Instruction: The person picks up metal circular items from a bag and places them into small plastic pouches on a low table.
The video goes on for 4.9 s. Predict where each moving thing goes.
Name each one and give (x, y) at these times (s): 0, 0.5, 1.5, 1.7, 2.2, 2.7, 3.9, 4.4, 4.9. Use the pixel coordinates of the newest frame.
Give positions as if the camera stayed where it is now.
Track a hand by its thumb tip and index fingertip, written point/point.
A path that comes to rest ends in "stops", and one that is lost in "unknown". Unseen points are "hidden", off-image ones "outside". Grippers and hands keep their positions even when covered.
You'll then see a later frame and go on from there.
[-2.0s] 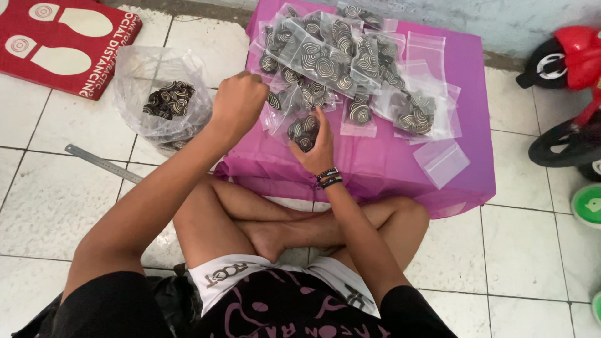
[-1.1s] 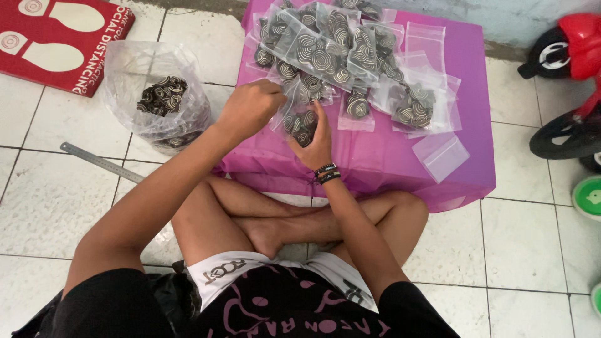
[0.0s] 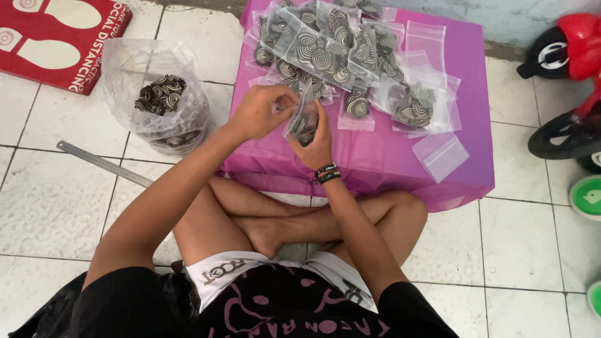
dark spiral-patterned disc: hidden hidden hidden hidden hidden hidden (245, 97) (280, 93) (280, 97)
left hand: (296, 112)/(297, 103) (287, 95)/(288, 86) (168, 100)/(163, 97) (175, 102)/(164, 94) (171, 102)/(164, 105) (175, 99)/(165, 100) (239, 106)/(243, 92) (276, 104)/(279, 87) (272, 106)/(272, 107)

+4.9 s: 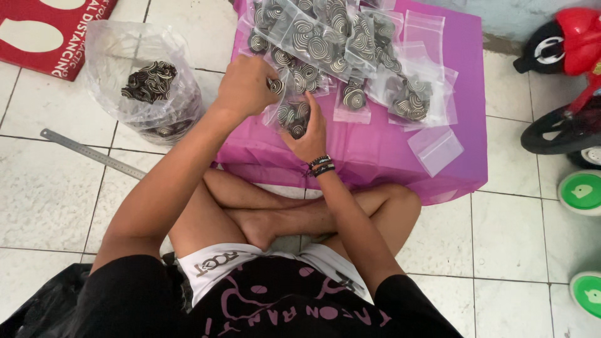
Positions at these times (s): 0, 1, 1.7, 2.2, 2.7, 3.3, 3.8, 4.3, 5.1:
small clear zip pouch of spiral discs: (293, 115) (293, 115) (295, 118) (318, 119) (305, 120) (305, 122) (304, 122) (302, 123) (303, 117)
dark spiral-patterned disc: (275, 86) (285, 115) (288, 121) hidden hidden hidden hidden hidden hidden
dark spiral-patterned disc: hidden hidden hidden hidden hidden hidden hidden (152, 47) (298, 101)
left hand: (267, 96)/(267, 97) (270, 93)/(272, 91) (149, 80)/(149, 85) (171, 100)/(152, 82) (159, 95)/(157, 88) (178, 85)/(172, 94) (172, 92)/(162, 85) (151, 57)/(146, 42) (301, 104)/(300, 91)
right hand: (276, 128)/(308, 92) (279, 129)/(307, 93) (281, 130)/(316, 92) (297, 126)/(326, 96) (281, 131)/(324, 93) (281, 133)/(324, 96) (282, 133)/(318, 96) (281, 132)/(316, 94) (283, 132)/(303, 102)

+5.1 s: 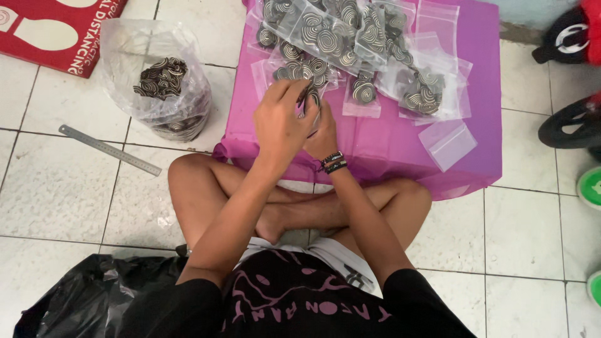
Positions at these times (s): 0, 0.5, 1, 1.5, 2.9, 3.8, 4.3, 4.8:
small clear zip pouch of spiral discs: (311, 111) (307, 114) (306, 115) (309, 115) (305, 115) (291, 103) (294, 112) (299, 109)
dark spiral-patterned disc: (306, 95) (303, 103) (301, 102) (303, 109) (303, 110) hidden hidden hidden
left hand: (309, 98)/(308, 84) (297, 100)/(291, 87) (291, 98)/(286, 84) (304, 107)/(302, 101) (304, 118)/(298, 103) (283, 93)/(282, 80) (291, 95)/(288, 85) (295, 97)/(294, 86)
right hand: (291, 126)/(312, 96) (288, 128)/(311, 91) (288, 131)/(311, 92) (290, 131)/(313, 91) (290, 132)/(312, 90) (289, 137)/(294, 68) (267, 279)/(252, 262) (257, 235)/(263, 230)

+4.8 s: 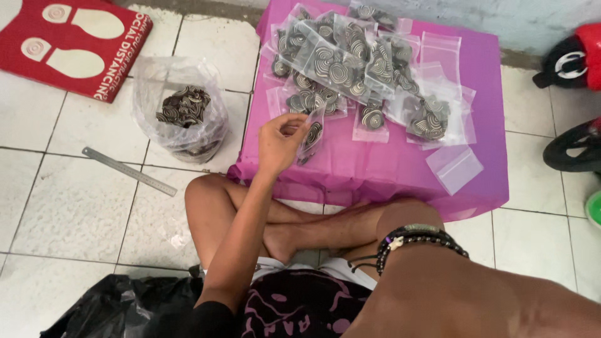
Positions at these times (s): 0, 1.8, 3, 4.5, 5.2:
small clear zip pouch of spiral discs: (311, 138) (309, 131) (301, 126) stops
dark spiral-patterned disc: hidden hidden hidden (204, 67) (285, 107)
left hand: (307, 127)/(306, 117) (306, 122)/(304, 115) (189, 97)/(191, 98) (203, 74)/(199, 65) (282, 116)/(283, 105)
right hand: (265, 257)/(270, 252) (188, 264)/(216, 251) (293, 144)/(309, 111) (291, 138)/(311, 113) (290, 139)/(309, 112)

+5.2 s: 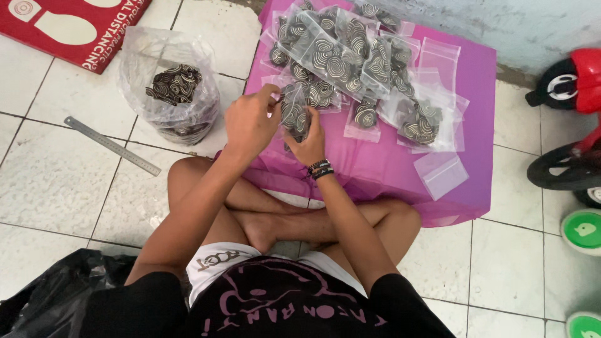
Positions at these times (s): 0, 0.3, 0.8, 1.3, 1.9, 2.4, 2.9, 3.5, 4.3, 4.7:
dark spiral-patterned disc: hidden hidden hidden hidden hidden hidden (272, 99) (291, 117) stops
left hand: (275, 107)/(277, 95) (279, 106)/(277, 99) (174, 92)/(170, 84) (197, 88)/(209, 86) (191, 90)/(191, 92) (159, 78)/(163, 76) (264, 101)/(262, 96) (275, 100)/(274, 91) (201, 86)/(204, 87) (196, 83)/(201, 82)

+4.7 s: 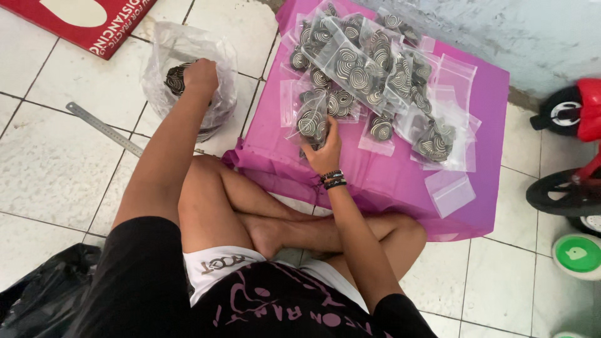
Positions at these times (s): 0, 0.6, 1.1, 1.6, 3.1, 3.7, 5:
dark spiral-patterned disc: hidden hidden hidden hidden (293, 111) (306, 125) hidden
left hand: (207, 77)/(212, 76) (213, 72)/(211, 77) (214, 76)/(208, 75) (196, 70)/(196, 66) (291, 115)/(287, 107) (252, 94)/(252, 81) (201, 82)/(194, 68)

